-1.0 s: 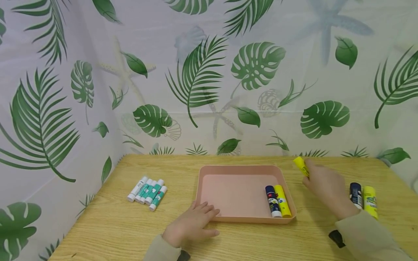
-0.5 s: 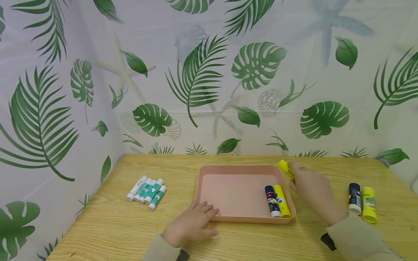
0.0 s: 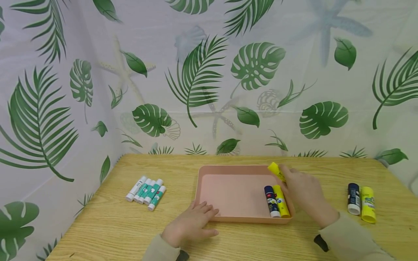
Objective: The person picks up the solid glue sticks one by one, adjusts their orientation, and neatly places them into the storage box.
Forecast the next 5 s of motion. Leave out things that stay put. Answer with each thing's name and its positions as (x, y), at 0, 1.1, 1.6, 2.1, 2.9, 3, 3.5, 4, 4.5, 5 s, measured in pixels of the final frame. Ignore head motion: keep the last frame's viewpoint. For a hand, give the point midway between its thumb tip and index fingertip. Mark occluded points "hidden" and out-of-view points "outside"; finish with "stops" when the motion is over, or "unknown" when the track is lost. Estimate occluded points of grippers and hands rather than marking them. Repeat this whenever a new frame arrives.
slim yellow glue stick: (280, 175) (266, 182) (264, 192) (262, 198) (261, 202) stops
right hand: (278, 172) (266, 176) (262, 185) (261, 191) (259, 193) stops

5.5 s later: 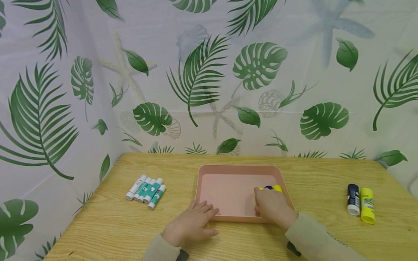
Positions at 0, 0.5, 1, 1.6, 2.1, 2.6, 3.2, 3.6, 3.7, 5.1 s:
right hand: (260, 198) (260, 197) (259, 189) (258, 184) (254, 181) (259, 180) (281, 179) (298, 180) (301, 181) (324, 175)

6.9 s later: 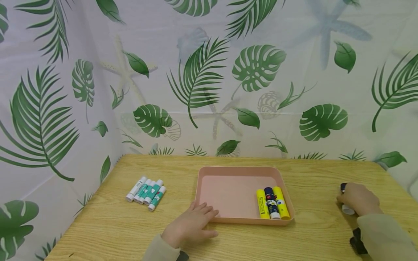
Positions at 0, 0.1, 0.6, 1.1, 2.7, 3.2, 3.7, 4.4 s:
dark blue glue stick: hidden hidden hidden hidden (321, 187) (309, 187) (300, 187) (289, 186)

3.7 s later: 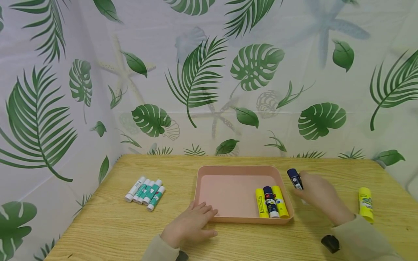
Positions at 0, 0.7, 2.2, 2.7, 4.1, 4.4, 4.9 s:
dark blue glue stick: (298, 186) (287, 185) (259, 192) (253, 197) (251, 202) stops
right hand: (297, 182) (286, 181) (259, 187) (254, 190) (252, 198) stops

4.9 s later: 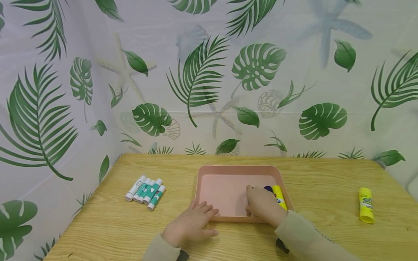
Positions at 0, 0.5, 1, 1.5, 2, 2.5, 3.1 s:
right hand: (251, 197) (252, 188) (247, 183) (250, 181) (261, 179) (284, 176) (310, 176)

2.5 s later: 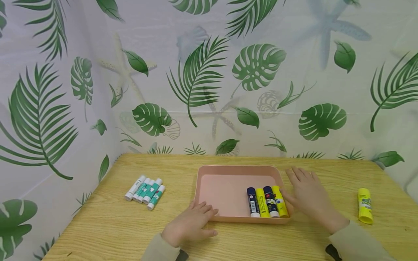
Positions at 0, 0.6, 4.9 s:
right hand: (283, 176) (309, 176) unknown

